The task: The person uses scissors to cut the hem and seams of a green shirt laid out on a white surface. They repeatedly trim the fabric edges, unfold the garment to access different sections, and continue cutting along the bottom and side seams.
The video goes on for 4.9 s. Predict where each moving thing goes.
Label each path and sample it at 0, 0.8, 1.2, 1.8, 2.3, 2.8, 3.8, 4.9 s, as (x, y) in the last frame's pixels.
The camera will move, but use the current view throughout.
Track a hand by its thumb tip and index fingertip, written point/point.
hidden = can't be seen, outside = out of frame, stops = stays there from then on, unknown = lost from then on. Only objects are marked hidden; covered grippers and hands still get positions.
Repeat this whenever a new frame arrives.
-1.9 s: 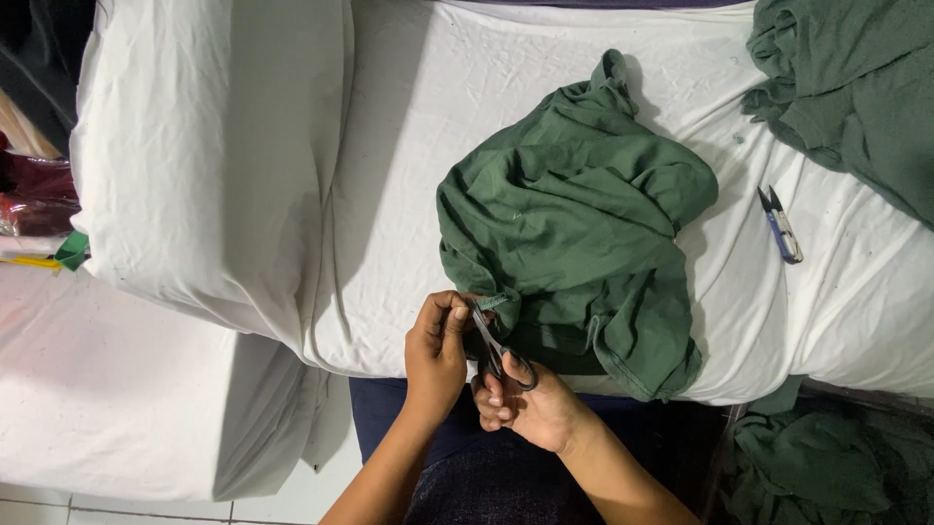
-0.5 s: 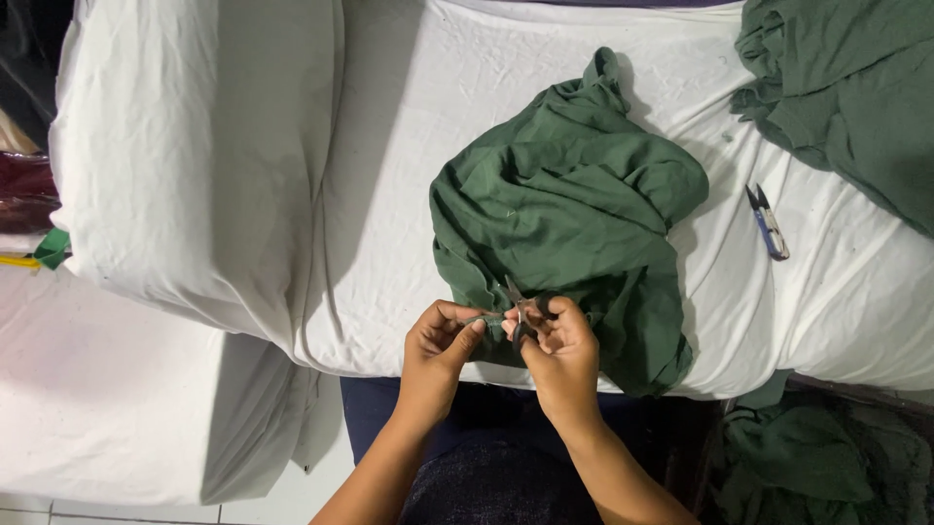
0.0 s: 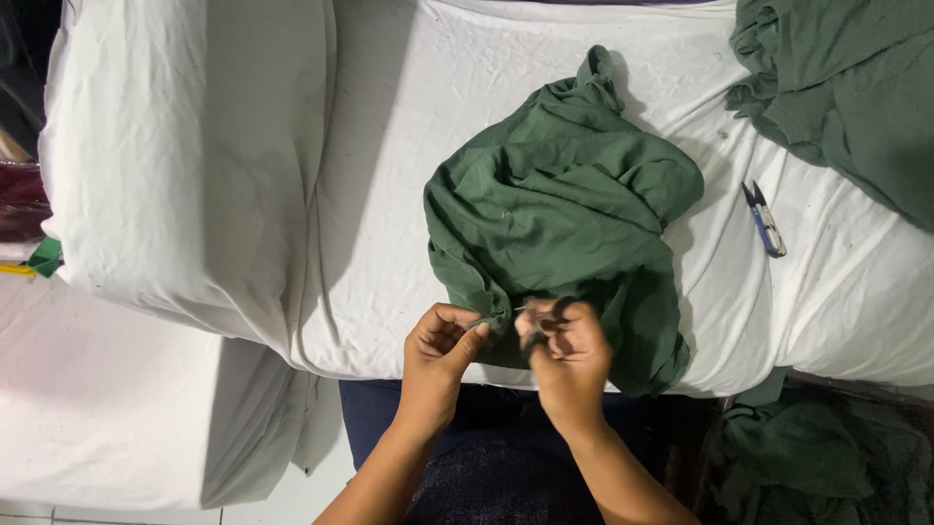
black-handled scissors: (536, 321) (541, 326) (535, 326) (526, 339) (531, 335) (537, 331) (536, 330) (532, 310)
right hand: (522, 329)/(537, 315) (522, 334)/(541, 324) (522, 360)/(561, 345) (538, 363)/(555, 350) (540, 350)/(565, 340) (547, 342)/(570, 335) (553, 340)/(573, 330) (514, 324)/(536, 318)

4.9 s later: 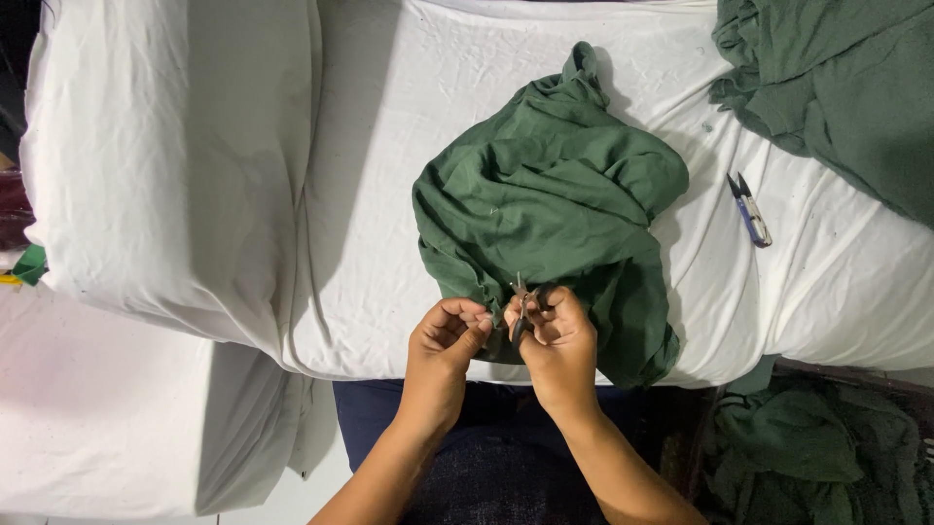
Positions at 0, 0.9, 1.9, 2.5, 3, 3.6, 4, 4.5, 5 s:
green shirt: (549, 220) (550, 221) (552, 220) (550, 221) (553, 224) (554, 224) (560, 225) (566, 231) (554, 234)
black-handled scissors: (522, 305) (526, 303) (518, 344) (537, 331) (579, 324) (566, 331) (546, 358) (486, 218) (590, 286)
left hand: (488, 322)/(483, 314) (497, 326)/(499, 310) (487, 318)/(488, 311) (495, 336)/(512, 332) (475, 330)/(464, 320) (505, 350)/(496, 351) (475, 338)/(495, 292) (472, 332)/(475, 326) (440, 322)/(427, 318)
right hand: (506, 319)/(527, 312) (510, 316)/(523, 307) (524, 365)/(548, 356) (501, 347)/(532, 331) (548, 325)/(568, 323) (528, 340)/(547, 335) (519, 358)/(537, 346) (496, 232)/(506, 208) (571, 285)/(594, 285)

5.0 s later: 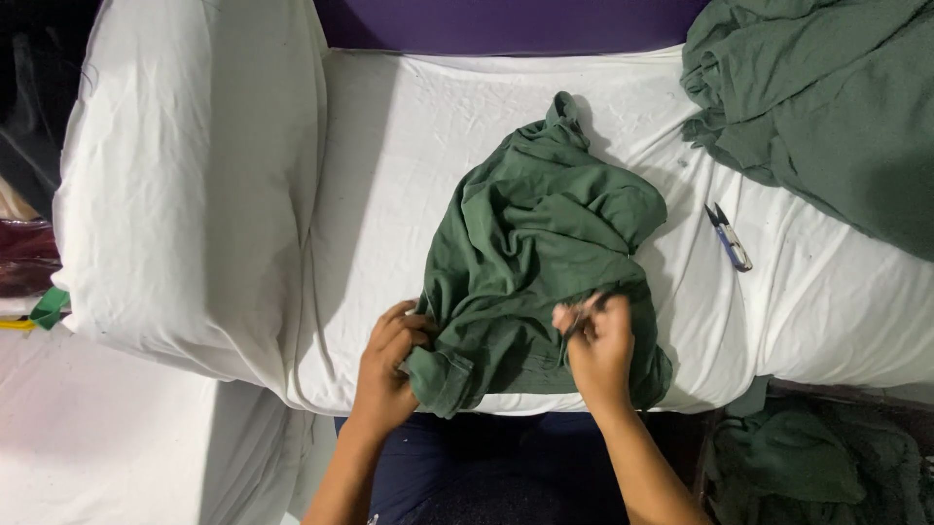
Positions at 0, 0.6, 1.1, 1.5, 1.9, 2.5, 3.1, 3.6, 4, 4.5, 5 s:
green shirt: (544, 265) (527, 276) (521, 275) (518, 275) (515, 269) (495, 288) (470, 293) (484, 279) stops
black-handled scissors: (581, 314) (667, 371) (585, 328) (671, 312) (619, 330) (606, 327) (601, 170) (512, 384) (566, 375) (621, 347) (571, 337)
left hand: (439, 352)/(427, 349) (396, 363)/(371, 354) (360, 286)/(373, 298) (340, 283)/(350, 298) (327, 286)/(339, 291) (258, 330)/(271, 341) (245, 365)/(250, 362) (416, 370)/(434, 339) (433, 357)/(445, 336) (461, 351)/(461, 351) (467, 361)/(467, 358)
right hand: (563, 313)/(585, 312) (607, 354)/(644, 343) (559, 348)/(596, 327) (627, 311)/(658, 306) (578, 334)/(619, 315) (569, 332)/(605, 318) (584, 195)/(621, 178) (510, 376)/(508, 371) (541, 378)/(555, 364) (584, 343)/(608, 337) (548, 334)/(569, 326)

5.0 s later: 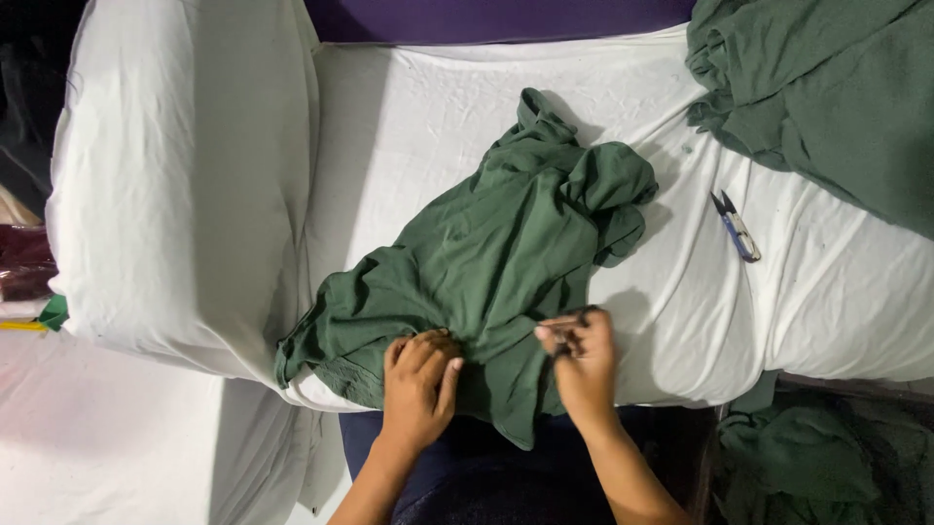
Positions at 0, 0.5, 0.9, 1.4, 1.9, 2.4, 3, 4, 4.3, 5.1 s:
green shirt: (482, 277) (486, 277) (506, 284) (509, 256) (465, 229) (477, 237) (476, 266) (473, 273) stops
black-handled scissors: (566, 332) (562, 299) (669, 333) (808, 150) (629, 200) (717, 245) (741, 327) (496, 236) (575, 255) (548, 234)
left hand: (458, 359)/(459, 355) (413, 283)/(403, 274) (372, 308)/(381, 301) (291, 171)/(303, 203) (369, 222)/(313, 198) (288, 247)/(260, 215) (284, 332)/(276, 328) (418, 325)/(410, 294) (412, 326)/(407, 295) (441, 294)/(444, 268)
right hand: (542, 330)/(564, 322) (533, 301)/(586, 283) (635, 302)/(670, 311) (731, 148)/(771, 137) (599, 221)/(650, 201) (663, 232)/(697, 228) (687, 320)/(715, 312) (505, 253)/(516, 225) (545, 249)/(563, 247) (511, 240)/(538, 224)

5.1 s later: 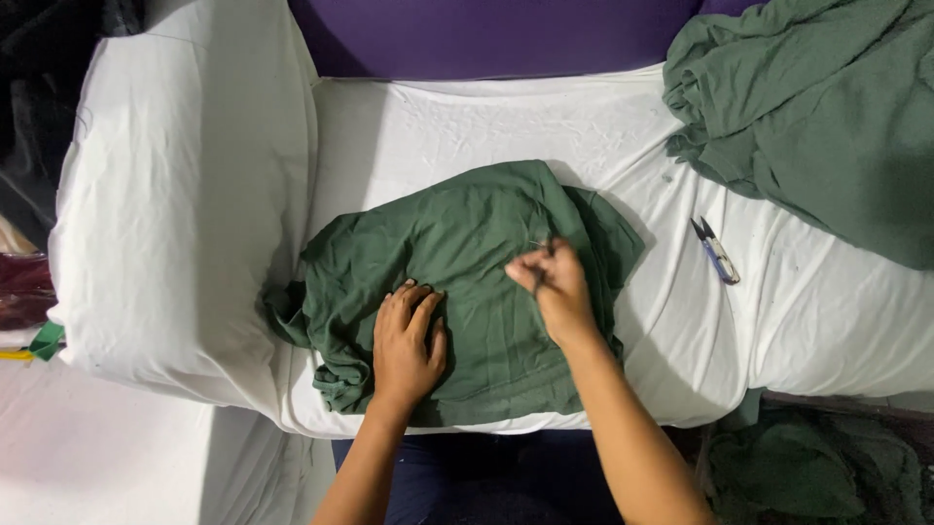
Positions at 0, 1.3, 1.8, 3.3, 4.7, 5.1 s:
green shirt: (464, 295) (471, 295) (472, 294) (477, 313) (474, 102) (503, 287)
black-handled scissors: (541, 260) (602, 358) (665, 347) (636, 407) outside (870, 400)
left hand: (438, 319)/(441, 293) (447, 309)/(455, 292) (316, 393)/(315, 387) (394, 432)/(403, 422) outside (279, 363)/(278, 346)
right hand: (506, 266)/(532, 250) (575, 367)/(605, 356) (641, 356)/(668, 334) (580, 442)/(573, 391) outside (803, 356)/(868, 371)

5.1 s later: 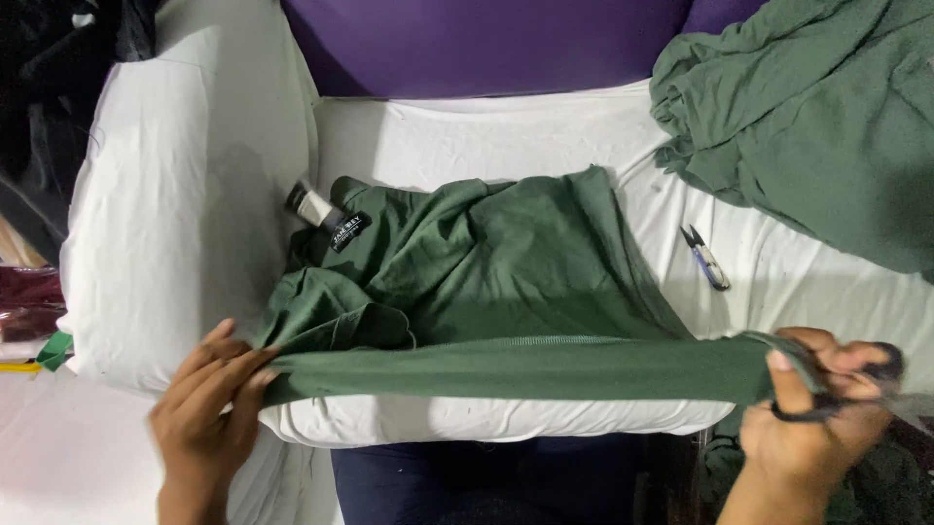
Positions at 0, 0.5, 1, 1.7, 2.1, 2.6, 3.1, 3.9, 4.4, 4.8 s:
green shirt: (489, 292) (475, 279) (478, 285) (474, 286) stops
black-handled scissors: (846, 394) (666, 302) (712, 325) (593, 346) (527, 390) (448, 438) (426, 429) (421, 421) (427, 426) (493, 363)
left hand: (274, 369)/(273, 352) (367, 325)/(353, 298) (348, 358)/(330, 334) (424, 424)/(428, 417) (382, 383)/(383, 384) (379, 384)/(383, 386) (382, 386)/(389, 385) (385, 386)/(393, 388) (383, 396)/(390, 400) (399, 447)/(396, 447)
right hand: (781, 352)/(844, 365) (634, 296)/(680, 289) (684, 329)/(726, 319) (566, 355)/(595, 327) (499, 415)/(515, 369) (431, 480)/(428, 438) (423, 446)/(429, 463) (417, 434)/(426, 459) (422, 441)/(432, 455) (473, 382)/(491, 358)

